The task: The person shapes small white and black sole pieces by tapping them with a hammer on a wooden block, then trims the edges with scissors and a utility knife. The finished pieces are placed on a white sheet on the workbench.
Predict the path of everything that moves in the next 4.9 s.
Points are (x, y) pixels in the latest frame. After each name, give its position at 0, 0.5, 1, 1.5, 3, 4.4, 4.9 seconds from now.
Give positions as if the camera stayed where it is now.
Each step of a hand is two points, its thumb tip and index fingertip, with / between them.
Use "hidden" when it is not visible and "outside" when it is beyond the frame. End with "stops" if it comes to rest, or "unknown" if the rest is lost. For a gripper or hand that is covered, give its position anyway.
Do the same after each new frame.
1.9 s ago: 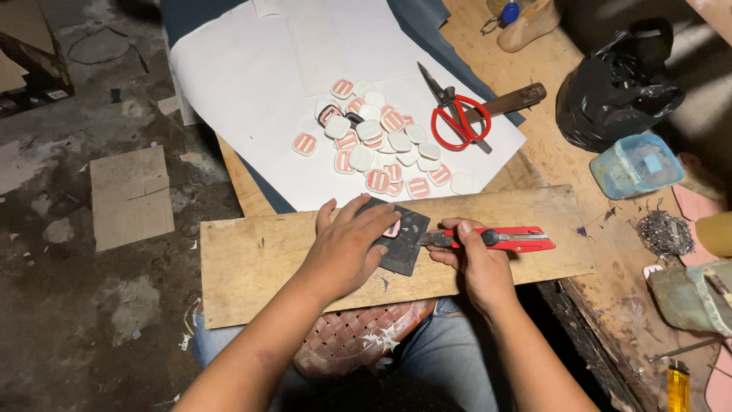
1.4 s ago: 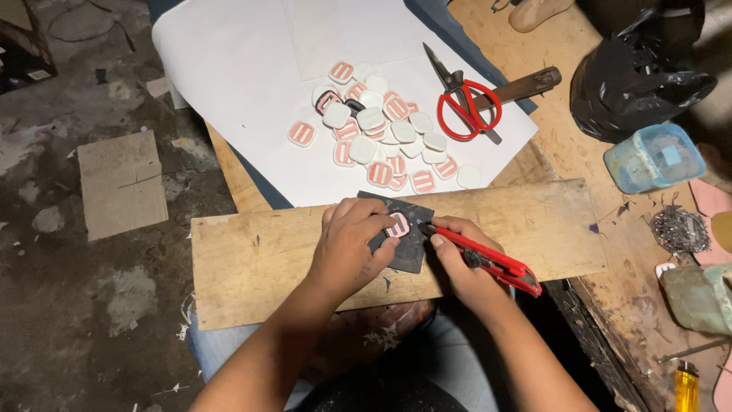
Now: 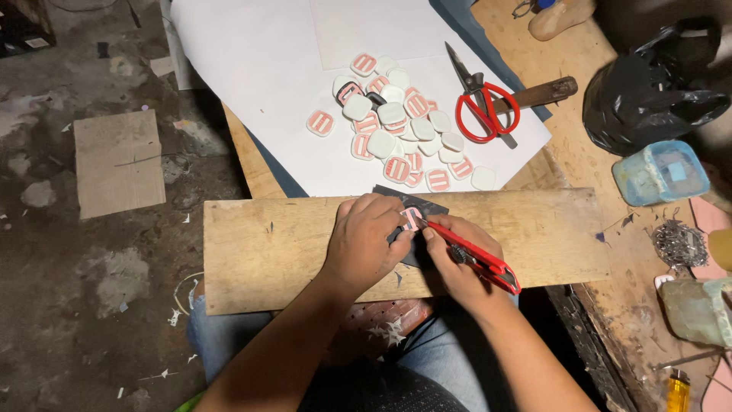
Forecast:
red utility knife: (469, 254) (465, 251) (450, 260) (444, 263) (499, 185) stops
black buckle piece with pink stripes: (411, 219) (409, 218) (410, 215) (414, 216) (470, 118) stops
black buckle piece: (376, 100) (376, 100) (376, 100) (376, 100) (376, 100) (397, 95) (435, 137)
left hand: (405, 236)/(404, 222) (404, 233)/(403, 222) (401, 234)/(401, 221) (402, 234)/(403, 224) (404, 229)/(405, 206) (387, 96)/(383, 97) (427, 122)/(428, 125)
right hand: (428, 231)/(430, 221) (426, 228)/(431, 210) (416, 233)/(421, 215) (415, 240)/(418, 227) (502, 168)/(465, 184) (496, 173)/(463, 170) (504, 176)/(468, 172)

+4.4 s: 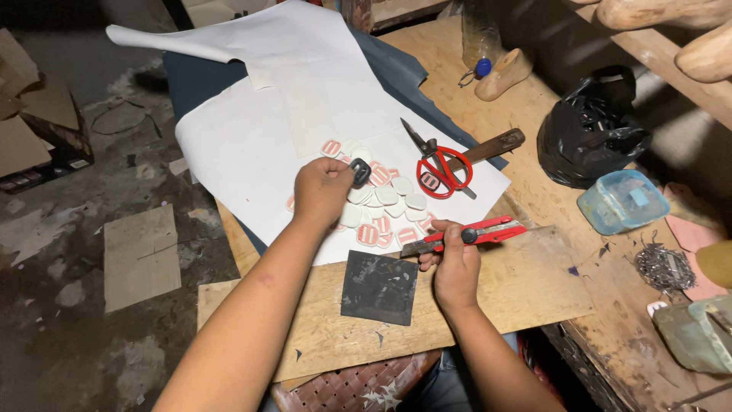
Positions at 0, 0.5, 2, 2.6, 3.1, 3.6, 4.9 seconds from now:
black buckle piece: (359, 172) (400, 201) (431, 187) stops
black buckle piece with pink stripes: (320, 175) (320, 175) hidden (323, 170) (412, 179) (424, 179) (424, 179)
left hand: (352, 174)/(350, 174) (391, 189)/(393, 191) (356, 169)/(348, 152) (314, 171)/(314, 170) (403, 188)/(407, 178) outside/(438, 402) (375, 252)/(364, 240)
right hand: (457, 226)/(432, 226) (465, 228)/(437, 227) (438, 227)/(433, 223) stops

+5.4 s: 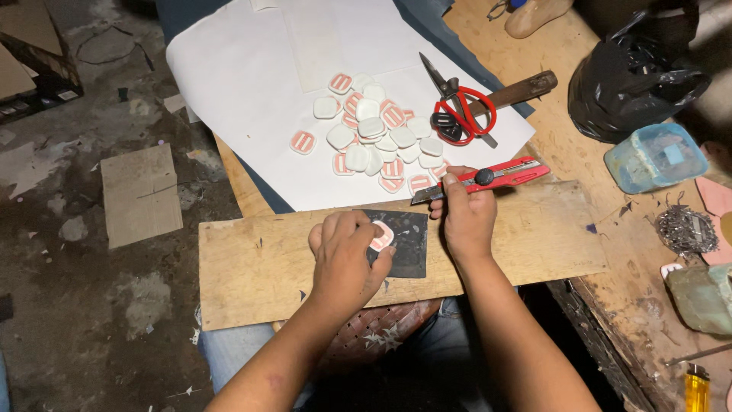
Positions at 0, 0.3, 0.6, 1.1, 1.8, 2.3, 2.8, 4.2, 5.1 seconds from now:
red utility knife: (480, 181) (481, 219) (472, 253) (459, 249) (449, 251) (454, 251) (421, 279) (485, 226) (480, 234)
white buckle piece with pink stripes: (381, 236) (377, 233) (391, 232) (392, 231) (392, 229) (390, 229) (392, 226) hidden (300, 169)
white buckle piece with pink stripes: (302, 142) (302, 142) (302, 142) (302, 142) (302, 142) (302, 142) (302, 142) (301, 141) (392, 230)
left hand: (389, 252)/(381, 236) (383, 252)/(374, 240) (394, 252)/(385, 239) (389, 249)/(385, 235) (389, 248)/(386, 232) (390, 245)/(385, 231) (386, 248)/(383, 234) (300, 155)/(291, 138) (388, 248)/(386, 228)
right hand: (450, 176)/(446, 171) (439, 211)/(440, 203) (430, 238)/(432, 222) (416, 238)/(420, 220) (406, 240)/(410, 229) (411, 238)/(414, 222) (390, 246)/(391, 234) (452, 207)/(452, 197) (444, 215)/(449, 202)

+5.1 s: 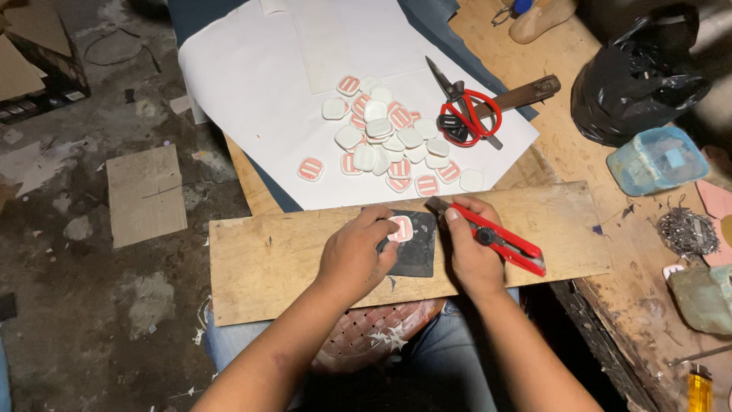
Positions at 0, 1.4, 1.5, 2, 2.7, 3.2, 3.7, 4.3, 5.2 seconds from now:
red utility knife: (486, 235) (466, 238) (457, 248) (424, 272) (490, 234) (491, 224) (488, 225) stops
white buckle piece with pink stripes: (399, 229) (399, 223) (398, 223) (400, 220) (402, 222) (354, 187) (335, 174) (313, 158) (313, 158)
white buckle piece with pink stripes: (348, 136) (348, 136) (348, 136) (348, 136) (348, 136) (348, 136) (349, 134) (399, 226) (396, 228)
left hand: (395, 247)/(393, 227) (401, 239)/(394, 229) (399, 239)/(394, 229) (392, 243)/(395, 226) (400, 239)/(393, 224) (349, 193)/(341, 189) (342, 146)/(341, 124) (392, 244)/(394, 229) (400, 249)/(392, 223)
right hand: (450, 215)/(455, 202) (420, 222)/(424, 211) (417, 229)/(422, 214) (398, 239)/(399, 226) (449, 210)/(456, 199) (459, 202)/(461, 194) (454, 206)/(457, 197) (455, 206)/(457, 197) (450, 210)/(453, 198)

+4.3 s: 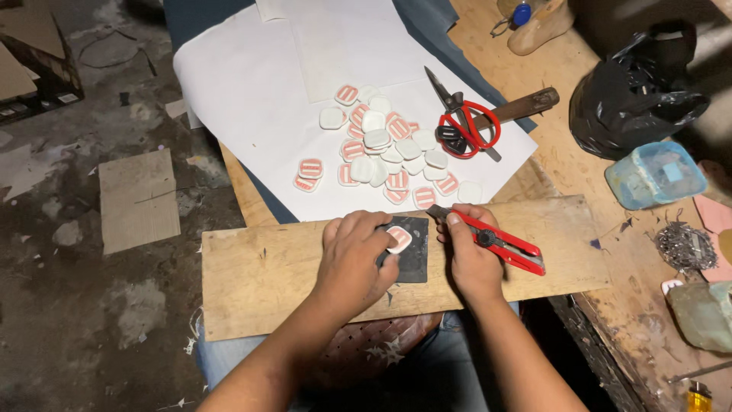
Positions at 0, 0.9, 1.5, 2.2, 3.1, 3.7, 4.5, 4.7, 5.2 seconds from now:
red utility knife: (487, 238) (487, 243) (455, 260) (446, 264) (421, 287) (441, 248) (491, 240) stops
white buckle piece with pink stripes: (397, 239) (393, 241) (393, 238) (392, 238) (393, 235) (392, 235) (319, 168) (302, 160) (304, 161)
white buckle piece with pink stripes: (361, 169) (361, 169) (361, 169) (361, 169) (361, 169) (361, 169) (361, 169) (361, 169) (374, 180)
left hand: (389, 257)/(391, 242) (398, 263)/(389, 235) (391, 257)/(387, 245) (393, 256)/(388, 244) (387, 257)/(386, 246) (388, 254)/(386, 243) (314, 172)/(310, 170) (309, 158)/(307, 150) (372, 199)/(378, 186)
right hand: (453, 218)/(455, 209) (448, 223)/(451, 211) (419, 244)/(423, 228) (406, 247)/(411, 241) (393, 254)/(396, 240) (408, 244)/(414, 235) (458, 221)/(457, 211) stops

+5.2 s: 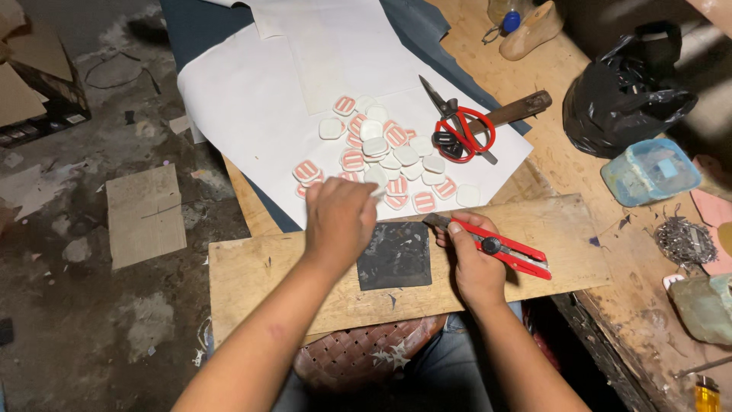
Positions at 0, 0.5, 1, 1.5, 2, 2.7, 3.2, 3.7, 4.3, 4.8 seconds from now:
red utility knife: (489, 244) (479, 255) (454, 268) (451, 272) (437, 289) (425, 292) (431, 276) (442, 298) (493, 267) (496, 249)
white buckle piece with pink stripes: (374, 187) (396, 246) (395, 247) (396, 245) (395, 244) (395, 243) (393, 242) (400, 248) (398, 247) (312, 163)
left hand: (373, 205)/(378, 192) (395, 265)/(391, 252) (392, 265)/(389, 254) (396, 264)/(389, 255) (393, 264)/(387, 254) (390, 263)/(386, 253) (390, 263)/(387, 252) (395, 266)/(396, 259) (386, 255)/(388, 245) (310, 168)/(314, 155)
right hand: (455, 227)/(455, 216) (439, 237)/(444, 225) (415, 252)/(421, 236) (410, 256)/(413, 249) (402, 262)/(407, 248) (395, 261)/(398, 247) (402, 267)/(400, 253) (408, 269)/(410, 257) (454, 244)/(457, 230) (462, 230)/(462, 219)

